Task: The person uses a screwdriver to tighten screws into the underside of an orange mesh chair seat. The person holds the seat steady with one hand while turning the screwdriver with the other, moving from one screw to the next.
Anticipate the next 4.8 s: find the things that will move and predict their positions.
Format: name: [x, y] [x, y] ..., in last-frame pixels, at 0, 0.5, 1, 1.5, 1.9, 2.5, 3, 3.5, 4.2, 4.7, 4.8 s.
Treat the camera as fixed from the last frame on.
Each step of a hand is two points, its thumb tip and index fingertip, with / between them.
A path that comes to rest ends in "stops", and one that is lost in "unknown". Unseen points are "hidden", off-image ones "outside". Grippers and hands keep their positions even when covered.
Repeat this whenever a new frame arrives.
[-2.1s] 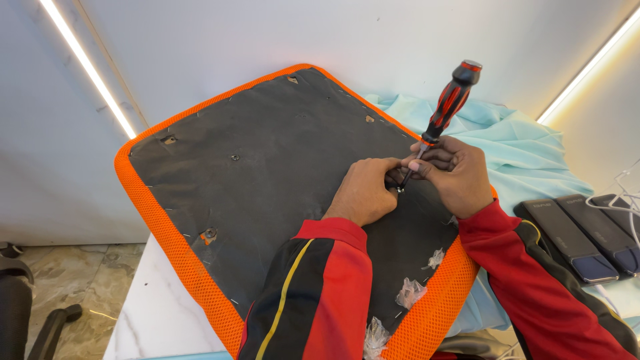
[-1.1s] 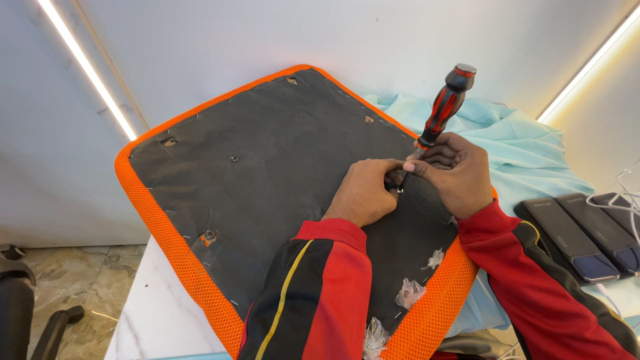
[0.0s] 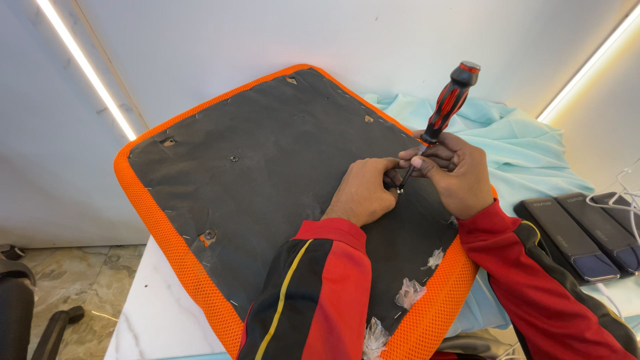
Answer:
red and black screwdriver: [443, 114] [441, 112] [442, 114] [438, 115] [447, 115] [430, 111] [440, 117] [438, 113] [438, 114] [441, 114] [444, 112]
right hand: [417, 159]/[418, 136] [416, 162]/[417, 136] [414, 161]/[417, 144] [408, 166]/[416, 146] [418, 164]/[415, 132] [410, 167]/[417, 141] [406, 166]/[414, 152] [412, 161]/[417, 150] [414, 160]/[416, 145] [408, 161]/[412, 155] [412, 157]/[414, 155]

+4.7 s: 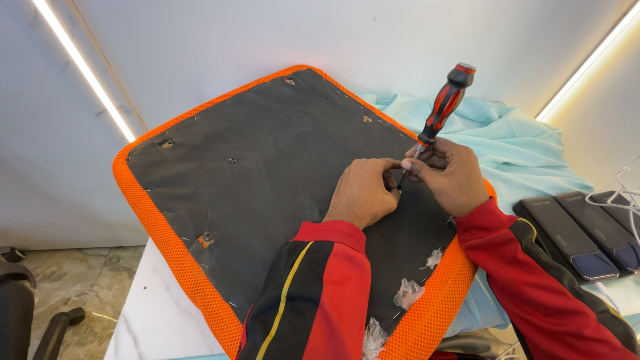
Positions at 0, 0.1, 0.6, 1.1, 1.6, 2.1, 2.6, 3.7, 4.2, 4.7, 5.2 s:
red and black screwdriver: [440, 114] [442, 112] [452, 112] [456, 111] [458, 116] [455, 115] [452, 115] [445, 112] [429, 125] [377, 161] [368, 171]
left hand: [394, 187]/[400, 169] [395, 188]/[403, 166] [401, 185]/[409, 158] [385, 185]/[409, 154] [389, 184]/[407, 150] [388, 182]/[406, 158] [390, 183]/[405, 163] [402, 185]/[408, 157] [333, 251]/[344, 219] [322, 258]/[325, 258] [321, 261]/[323, 257]
right hand: [407, 161]/[411, 156] [410, 158]/[413, 156] [425, 149]/[426, 151] [424, 154]/[423, 148] [423, 157]/[421, 152] [422, 159]/[421, 156] [422, 161]/[418, 156] [409, 160]/[420, 148] [394, 178]/[394, 170] [345, 218]/[343, 211] [340, 227]/[344, 218]

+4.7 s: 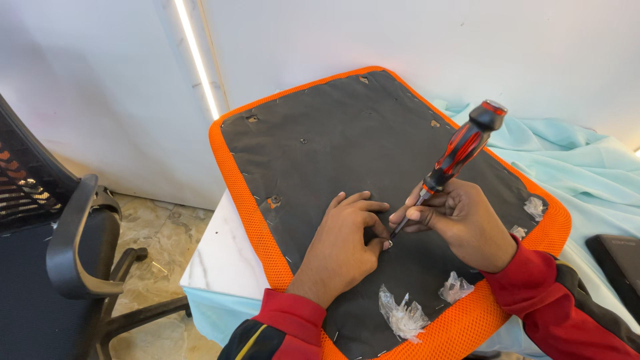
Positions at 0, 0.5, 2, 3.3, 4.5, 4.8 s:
red and black screwdriver: [452, 160] [441, 169] [421, 170] [421, 173] [435, 168] [426, 172]
right hand: [411, 210]/[409, 204] [404, 219]/[409, 210] [397, 230]/[392, 211] [400, 223]/[394, 199] [409, 221]/[401, 196] [406, 222]/[396, 196]

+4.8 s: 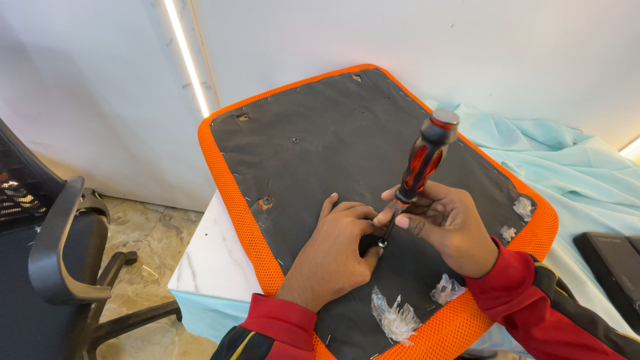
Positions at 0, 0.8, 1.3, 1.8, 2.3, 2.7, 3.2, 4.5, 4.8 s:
red and black screwdriver: [419, 172] [428, 167] [405, 176] [418, 188] [425, 171] [426, 175] [432, 167] [434, 166] [431, 176]
left hand: [378, 252]/[384, 238] [378, 252]/[384, 241] [379, 253]/[381, 240] [380, 253]/[381, 238] [381, 258]/[383, 238] [381, 260]/[381, 240] [382, 256]/[380, 233] [383, 253]/[383, 198] [381, 252]/[381, 193]
right hand: [399, 222]/[390, 196] [393, 222]/[392, 203] [395, 224]/[386, 207] [393, 230]/[389, 214] [394, 224]/[393, 205] [397, 224]/[394, 200] [401, 222]/[396, 203] [402, 223]/[395, 192] [390, 226]/[392, 205]

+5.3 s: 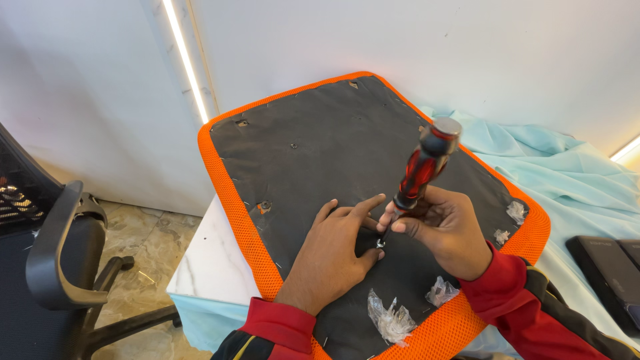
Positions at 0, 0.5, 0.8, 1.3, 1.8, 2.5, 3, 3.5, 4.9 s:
red and black screwdriver: [418, 176] [416, 160] [429, 175] [429, 164] [437, 169] [436, 160] [425, 157] [426, 159] [445, 170]
left hand: [380, 254]/[380, 196] [382, 254]/[384, 204] [380, 253]/[384, 210] [382, 254]/[386, 214] [382, 253]/[386, 217] [383, 252]/[384, 217] [383, 252]/[385, 212] stops

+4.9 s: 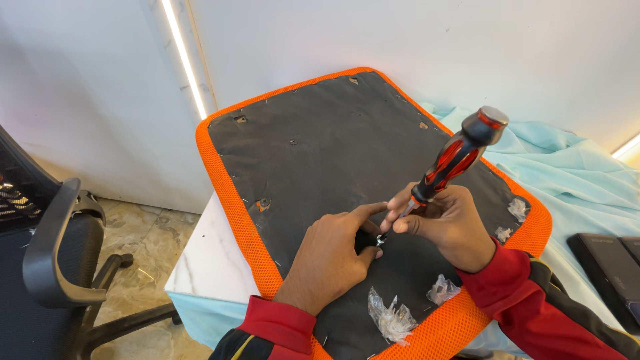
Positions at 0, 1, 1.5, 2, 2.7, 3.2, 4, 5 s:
red and black screwdriver: [445, 168] [428, 158] [439, 171] [433, 157] [442, 149] [440, 148] [469, 147] [572, 245]
orange mesh chair seat: [359, 197] [359, 197] [359, 197] [359, 197] [359, 197] [359, 197] [359, 197] [384, 222]
small silver screw: [380, 240] [380, 241] [381, 241] [383, 242] [383, 242] [383, 241] [373, 222] [359, 269]
left hand: [378, 252]/[386, 208] [379, 251]/[383, 216] [378, 252]/[387, 213] [378, 250]/[387, 219] [382, 249]/[381, 240] [385, 247]/[383, 239] [373, 229]/[377, 207] [348, 270]/[368, 261]
right hand: [398, 225]/[397, 208] [397, 220]/[389, 210] [399, 224]/[399, 211] [396, 221]/[392, 206] [407, 206]/[396, 187] [408, 204]/[399, 186] [424, 197]/[424, 186] [537, 296]/[528, 285]

